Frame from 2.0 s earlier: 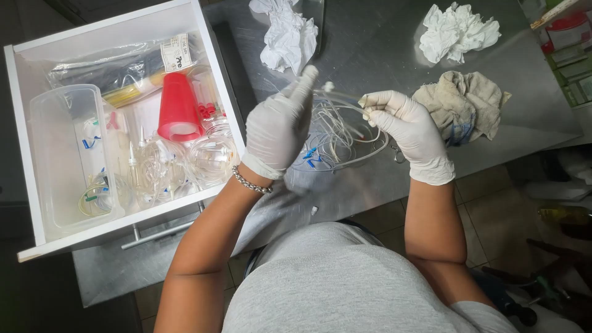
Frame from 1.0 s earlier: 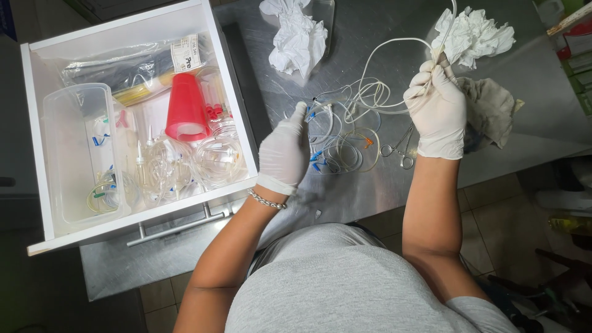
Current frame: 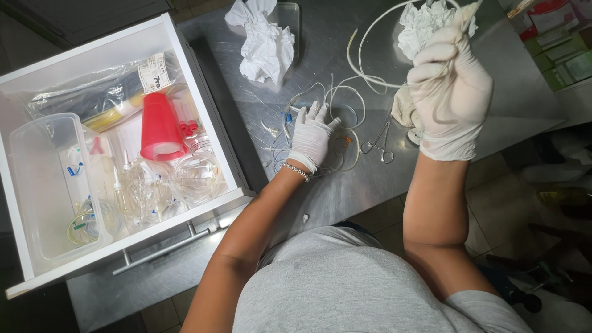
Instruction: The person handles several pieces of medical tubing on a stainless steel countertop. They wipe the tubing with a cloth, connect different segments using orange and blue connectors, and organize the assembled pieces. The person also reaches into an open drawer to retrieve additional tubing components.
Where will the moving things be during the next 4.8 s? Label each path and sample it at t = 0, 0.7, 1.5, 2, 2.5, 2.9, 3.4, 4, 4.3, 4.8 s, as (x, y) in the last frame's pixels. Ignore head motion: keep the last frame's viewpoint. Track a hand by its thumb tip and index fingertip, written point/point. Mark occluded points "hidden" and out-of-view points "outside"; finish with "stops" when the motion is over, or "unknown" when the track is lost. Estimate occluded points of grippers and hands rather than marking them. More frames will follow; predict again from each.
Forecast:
long clear medical tube: (379, 60) (352, 66) (309, 65) (313, 69) (319, 54) (342, 66) (354, 124) (386, 102) (384, 100) (375, 108)
beige cloth: (405, 109) (405, 109) (405, 109) (405, 109) (405, 109) (405, 109) (405, 109) (405, 109) (405, 109) (531, 114)
left hand: (336, 135)/(339, 121) (296, 103)/(298, 105) (261, 88)/(263, 87) (238, 95)/(232, 69) (217, 100)/(205, 95) (278, 101)/(281, 88) (348, 99)/(340, 87) (373, 148)/(361, 96) (384, 144)/(379, 120) (360, 117)/(358, 110)
right hand: (457, 42)/(471, 10) (400, 34)/(406, 20) (323, 85)/(319, 68) unknown

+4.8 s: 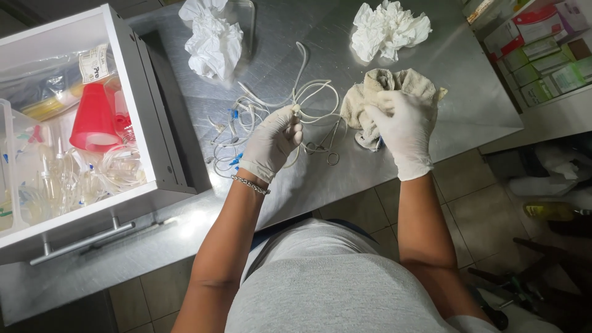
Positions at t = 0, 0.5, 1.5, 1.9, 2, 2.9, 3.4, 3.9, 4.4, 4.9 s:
long clear medical tube: (313, 104) (324, 90) (331, 92) (330, 98) (328, 99) (328, 97) (316, 101) (302, 90) (324, 67) (300, 118)
beige cloth: (388, 100) (399, 107) (396, 97) (391, 100) (388, 100) (392, 99) (386, 101) (390, 94) (384, 99) (391, 94)
left hand: (296, 111)/(297, 105) (306, 79)/(304, 70) (352, 111)/(354, 109) (327, 127)/(324, 124) (309, 132)/(308, 129) (350, 129)/(342, 130) (283, 149)/(268, 152) (197, 103)/(176, 102) (320, 106)/(319, 95) (290, 122)/(278, 125)
right hand: (360, 111)/(375, 97) (433, 92)/(430, 88) (365, 115)/(368, 122) (372, 113)/(381, 118) (374, 112)/(382, 116) (383, 106)/(387, 97) (388, 101)/(392, 93) (356, 99)/(369, 80) (340, 106)/(355, 84) (355, 98)/(358, 81)

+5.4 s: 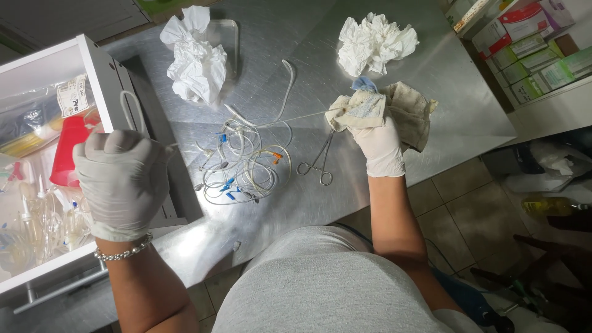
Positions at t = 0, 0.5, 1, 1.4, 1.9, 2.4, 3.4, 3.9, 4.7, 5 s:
long clear medical tube: (222, 132) (305, 107) (284, 124) (256, 149) (146, 149) (145, 159) (298, 89) (291, 100) (320, 89) (291, 87)
beige cloth: (384, 111) (380, 117) (381, 119) (385, 115) (383, 115) (378, 118) (376, 123) stops
left hand: (172, 148)/(156, 153) (312, 128)/(303, 106) (310, 123)/(319, 150) (266, 136)/(277, 162) (171, 136)/(196, 171) (48, 149)/(114, 165) (278, 112)/(305, 99) (248, 69)/(270, 50) (298, 75)/(311, 53) (228, 44)/(229, 29)
right hand: (340, 120)/(354, 101) (350, 112)/(339, 102) (357, 123)/(350, 105) (372, 115)/(369, 98) (388, 108)/(390, 93) (398, 102)/(387, 90) (352, 93)/(353, 84) (386, 112)/(403, 86) (284, 127)/(292, 100) (324, 116)/(319, 105)

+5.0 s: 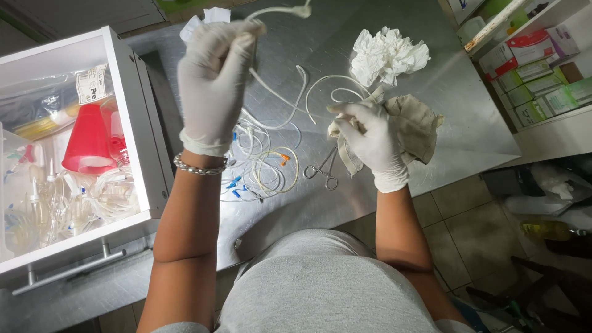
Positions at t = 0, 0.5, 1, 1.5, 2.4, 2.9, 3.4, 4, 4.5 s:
long clear medical tube: (310, 88) (352, 141) (419, 279) outside (366, 306) (349, 312) (375, 332) outside outside
left hand: (258, 41)/(259, 27) (266, 79)/(286, 75) (343, 203)/(356, 200) outside/(301, 332) (351, 312)/(350, 312) (346, 313)/(354, 318) (371, 310)/(386, 318) outside (294, 304)/(368, 281)
right hand: (337, 120)/(334, 108) (434, 108)/(439, 81) (554, 228)/(543, 217) (311, 268)/(303, 265) (358, 324)/(343, 298) (327, 306)/(317, 327) outside outside outside

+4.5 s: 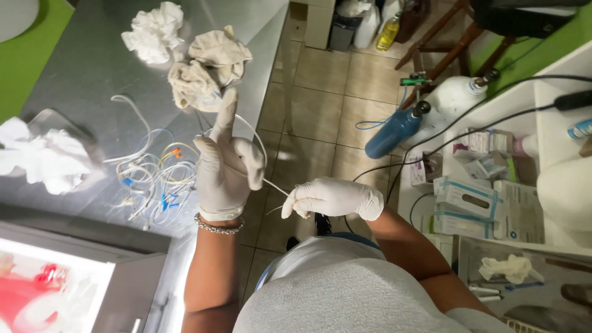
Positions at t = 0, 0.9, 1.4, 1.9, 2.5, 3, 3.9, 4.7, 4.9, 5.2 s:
long clear medical tube: (259, 166) (202, 186) (269, 89) (357, 23) outside outside outside (29, 171) outside outside
left hand: (201, 140)/(231, 97) (176, 185)/(134, 156) (236, 66)/(265, 70) outside/(377, 3) outside outside outside outside outside outside
right hand: (295, 205)/(289, 213) (232, 186)/(226, 183) (283, 84)/(274, 65) (358, 0)/outside outside outside (300, 15)/(285, 30) (104, 152)/(79, 160) (64, 258)/(39, 271) (39, 275)/(31, 281)

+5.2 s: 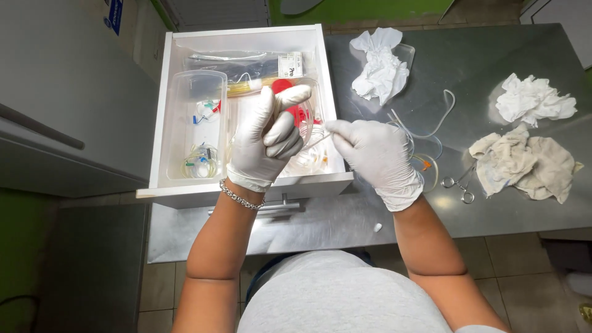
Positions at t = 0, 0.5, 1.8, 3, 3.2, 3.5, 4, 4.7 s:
long clear medical tube: (307, 130) (288, 127) (284, 141) (300, 140) (308, 132) (323, 125) (324, 122) (316, 127)
left hand: (268, 91)/(311, 88) (312, 141)/(312, 120) (276, 107)/(297, 140) (294, 122)/(302, 93) (306, 134)/(308, 99) (303, 135)/(301, 115) (306, 137)/(300, 100) (292, 127)/(308, 101)
right hand: (338, 137)/(330, 133) (325, 128)/(323, 119) (282, 151)/(278, 121) (300, 130)/(298, 124) (314, 119)/(315, 116) (338, 105)/(345, 103) (342, 106)/(350, 103) (335, 108)/(340, 104)

